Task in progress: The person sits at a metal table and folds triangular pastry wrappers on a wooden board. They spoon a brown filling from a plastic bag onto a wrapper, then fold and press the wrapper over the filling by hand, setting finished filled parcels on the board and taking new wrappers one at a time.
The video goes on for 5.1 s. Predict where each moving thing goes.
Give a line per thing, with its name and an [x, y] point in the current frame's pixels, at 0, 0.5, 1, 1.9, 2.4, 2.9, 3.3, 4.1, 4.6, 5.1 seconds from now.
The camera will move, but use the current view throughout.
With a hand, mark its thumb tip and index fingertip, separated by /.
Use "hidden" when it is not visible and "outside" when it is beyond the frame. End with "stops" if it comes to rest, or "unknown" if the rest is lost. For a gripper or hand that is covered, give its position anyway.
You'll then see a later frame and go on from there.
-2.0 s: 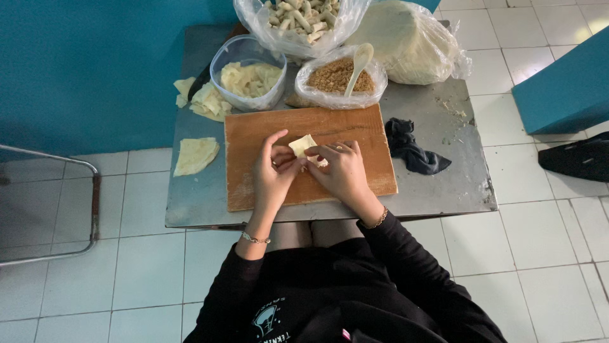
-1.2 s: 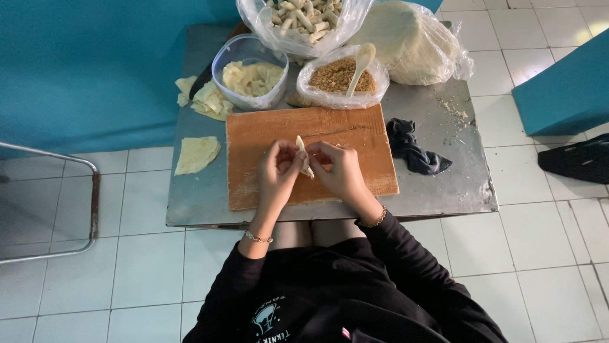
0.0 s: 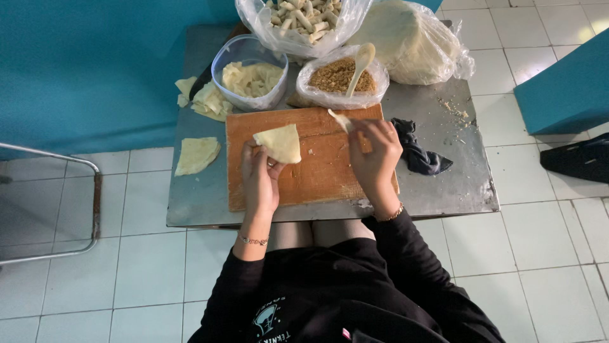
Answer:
torn triangular pastry wrapper: [342, 121] [335, 143] stops
triangular pastry wrapper: [280, 143] [302, 138] [303, 146] [329, 106] [297, 132] [297, 132] [297, 132] [307, 136] [306, 137] [299, 135]
triangular pastry wrapper: [280, 143] [302, 138] [303, 148] [269, 163] [272, 162] [292, 171] stops
left hand: [264, 147]/[264, 141] [292, 154]/[289, 140] [305, 159]/[298, 145] [258, 162]/[257, 159] [267, 166]/[254, 156] [275, 174]/[275, 160] [285, 155]/[281, 146] [303, 148]/[300, 144] [295, 143]/[287, 136] [290, 133]/[282, 126]
right hand: [354, 130]/[355, 121] [298, 159]/[305, 145] [310, 157]/[306, 151] [341, 110]/[339, 103] [285, 166]/[290, 147] [301, 167]/[297, 155] [364, 97]/[345, 89] [365, 57]/[356, 47] [384, 54]/[373, 62] [393, 57]/[380, 64]

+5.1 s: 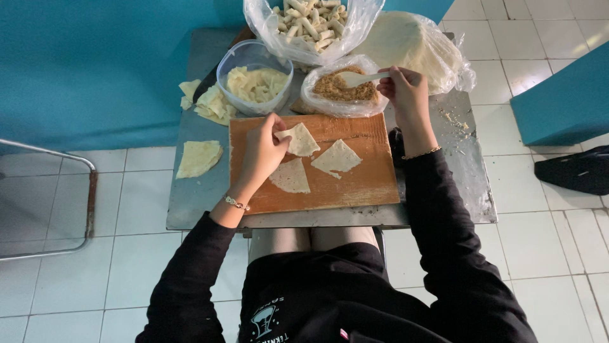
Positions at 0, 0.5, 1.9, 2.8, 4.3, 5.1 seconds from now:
cream plastic spoon: [361, 79] [334, 113] [307, 141] [357, 84] stops
right hand: [395, 66]/[382, 72] [367, 96]/[355, 102] [326, 141]/[320, 136] [391, 82]/[379, 82] [292, 85]/[281, 67] [318, 142]/[299, 123]

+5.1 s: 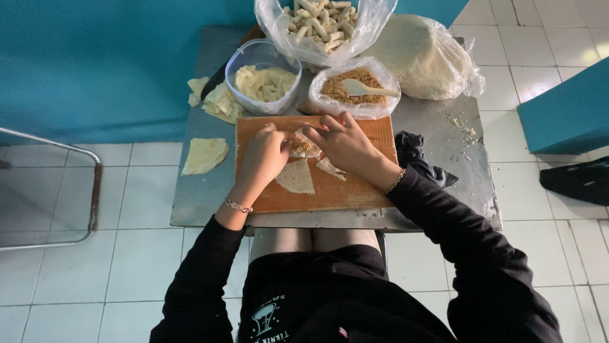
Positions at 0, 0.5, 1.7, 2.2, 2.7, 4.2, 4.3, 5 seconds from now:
left hand: [288, 143]/[294, 135] [287, 142]/[294, 134] [282, 139]/[290, 127] [295, 137]/[297, 121] [302, 135]/[304, 122] [304, 153]/[309, 129] [303, 154]/[311, 129] [302, 153]/[305, 122]
right hand: [323, 143]/[305, 123] [326, 133]/[305, 112] [321, 151]/[323, 137] [321, 145]/[331, 143] [315, 148]/[328, 148] [321, 141]/[330, 138] [322, 144]/[329, 140] [310, 141]/[314, 116]

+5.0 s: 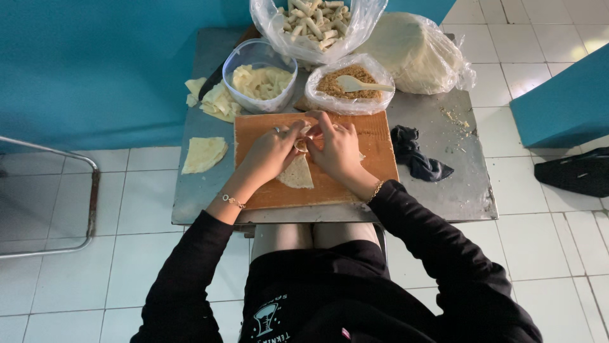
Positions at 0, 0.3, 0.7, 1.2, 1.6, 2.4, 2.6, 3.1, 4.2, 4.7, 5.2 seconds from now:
triangular pastry wrapper: [303, 141] [303, 137] [302, 134] [302, 134] [301, 136] [300, 134] [299, 136] [299, 134] [299, 137] [298, 131] [294, 127]
left hand: [299, 152]/[302, 121] [292, 147]/[304, 128] [291, 147]/[306, 139] [296, 137]/[295, 130] [297, 136]/[299, 132] [300, 143]/[297, 139] [301, 142]/[293, 138] [291, 141]/[296, 138] [298, 138]/[297, 135] [295, 133]/[292, 133] [289, 129]/[292, 127]
right hand: [307, 140]/[310, 114] [312, 143]/[307, 109] [307, 158]/[305, 109] [307, 138]/[309, 116] [306, 139]/[302, 126] [305, 144]/[305, 123] [304, 143]/[303, 135] [306, 141]/[303, 137] [303, 143]/[306, 135] [307, 138]/[302, 131] [307, 134]/[299, 123]

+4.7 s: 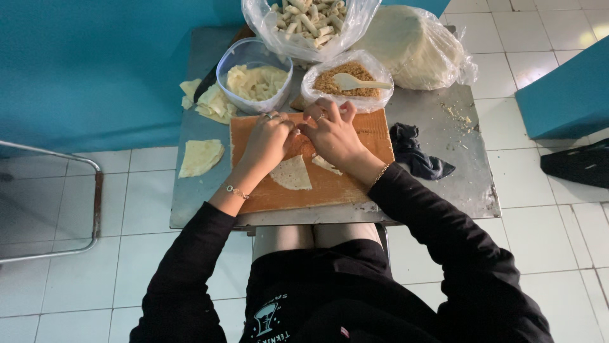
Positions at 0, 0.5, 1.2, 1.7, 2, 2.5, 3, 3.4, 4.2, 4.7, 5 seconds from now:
triangular pastry wrapper: [297, 130] [293, 125] [292, 119] [292, 115] [289, 123] [297, 138] [299, 143] [299, 144] [301, 145] [301, 146] [303, 150]
left hand: [294, 131]/[291, 131] [288, 127]/[292, 125] [283, 122]/[289, 117] [288, 120]/[288, 109] [289, 132]/[288, 120] [298, 147]/[295, 133] [299, 153]/[297, 135] [298, 152]/[295, 136] [298, 155]/[296, 139] stops
right hand: [306, 136]/[301, 129] [307, 132]/[298, 121] [307, 126]/[296, 114] [305, 121]/[299, 109] [301, 127]/[294, 117] [334, 147]/[332, 112] [339, 158]/[339, 128] [346, 174]/[349, 129] [341, 180]/[361, 137] [331, 173]/[351, 143] [312, 162]/[318, 145]

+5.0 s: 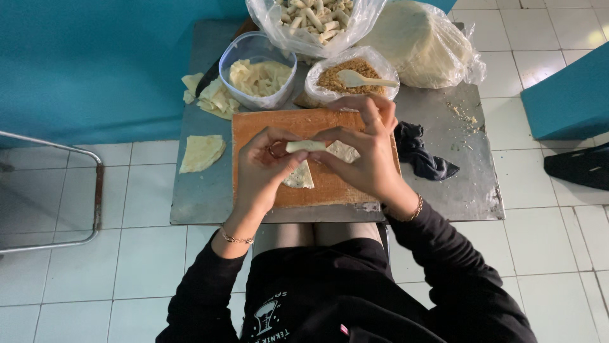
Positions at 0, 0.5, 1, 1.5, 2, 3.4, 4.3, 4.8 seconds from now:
cream plastic spoon: [364, 80] [358, 80] [355, 79] [364, 61] [365, 70] [317, 135] [306, 148] [306, 148]
triangular pastry wrapper: [300, 175] [297, 172] [301, 151] stops
left hand: [304, 154]/[297, 138] [292, 173]/[282, 161] [293, 153]/[294, 138] [287, 156]/[285, 137] [285, 150]/[280, 132] [279, 155]/[277, 140] [289, 165]/[281, 140] [286, 161]/[284, 155]
right hand: [314, 159]/[321, 143] [343, 64]/[346, 46] [377, 78]/[375, 78] [380, 69]/[389, 69] [383, 64]/[384, 66] [341, 128]/[340, 126] [329, 153]/[318, 140] [334, 154]/[322, 142]

